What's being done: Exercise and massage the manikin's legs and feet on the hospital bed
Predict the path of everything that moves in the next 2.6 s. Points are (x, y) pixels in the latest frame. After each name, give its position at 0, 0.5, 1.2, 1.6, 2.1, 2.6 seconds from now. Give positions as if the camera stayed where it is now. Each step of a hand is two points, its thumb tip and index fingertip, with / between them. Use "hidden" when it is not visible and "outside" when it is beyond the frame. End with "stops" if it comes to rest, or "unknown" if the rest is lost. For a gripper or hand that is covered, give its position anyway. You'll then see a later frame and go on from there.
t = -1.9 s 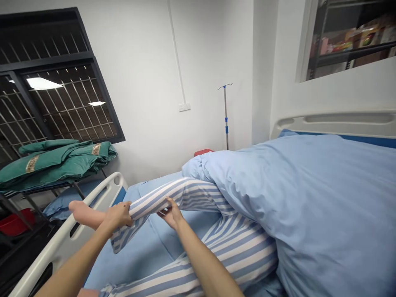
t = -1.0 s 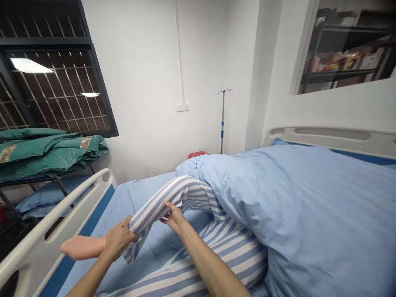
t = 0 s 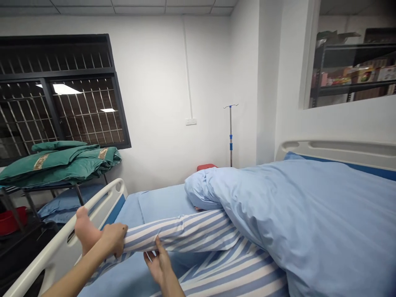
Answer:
manikin leg in striped pajamas: (167, 233) (165, 230) (186, 203) (167, 219) (167, 239) (166, 238)
left hand: (115, 256)/(124, 236) (116, 260)/(125, 239) (157, 244)/(156, 233) (124, 241)/(130, 227) (120, 262)/(128, 247) (116, 282)/(117, 281)
right hand: (158, 237)/(157, 237) (158, 236)/(159, 236) (180, 212)/(183, 211) (162, 224)/(161, 225) (159, 243)/(158, 245) (161, 242)/(160, 244)

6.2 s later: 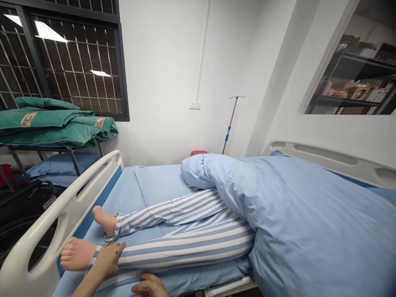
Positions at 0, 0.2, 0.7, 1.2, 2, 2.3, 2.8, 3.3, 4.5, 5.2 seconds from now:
manikin leg in striped pajamas: (167, 252) (167, 247) (172, 245) (191, 227) (179, 236) (176, 246) (178, 236) (188, 232) (179, 238) (186, 239)

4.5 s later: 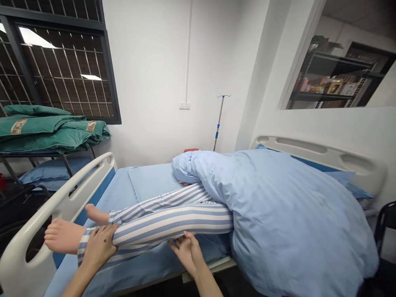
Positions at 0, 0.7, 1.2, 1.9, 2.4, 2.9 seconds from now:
manikin leg in striped pajamas: (164, 224) (171, 226) (157, 236) (158, 242) (154, 240) (152, 242)
left hand: (110, 241)/(120, 226) (130, 251)/(134, 236) (99, 250)/(112, 233) (97, 257)/(112, 242) (102, 258)/(113, 242) (98, 258)/(112, 243)
right hand: (186, 233)/(184, 232) (189, 232)/(188, 230) (172, 244)/(170, 242) (167, 245)/(163, 243) (170, 241)/(166, 238) (165, 244)/(162, 242)

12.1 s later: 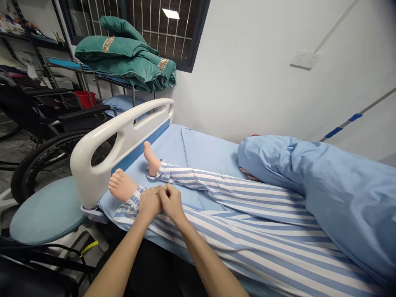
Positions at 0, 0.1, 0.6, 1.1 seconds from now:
right hand: (160, 189)/(163, 197) (160, 189)/(163, 197) (155, 187)/(155, 182) (152, 171)/(156, 160)

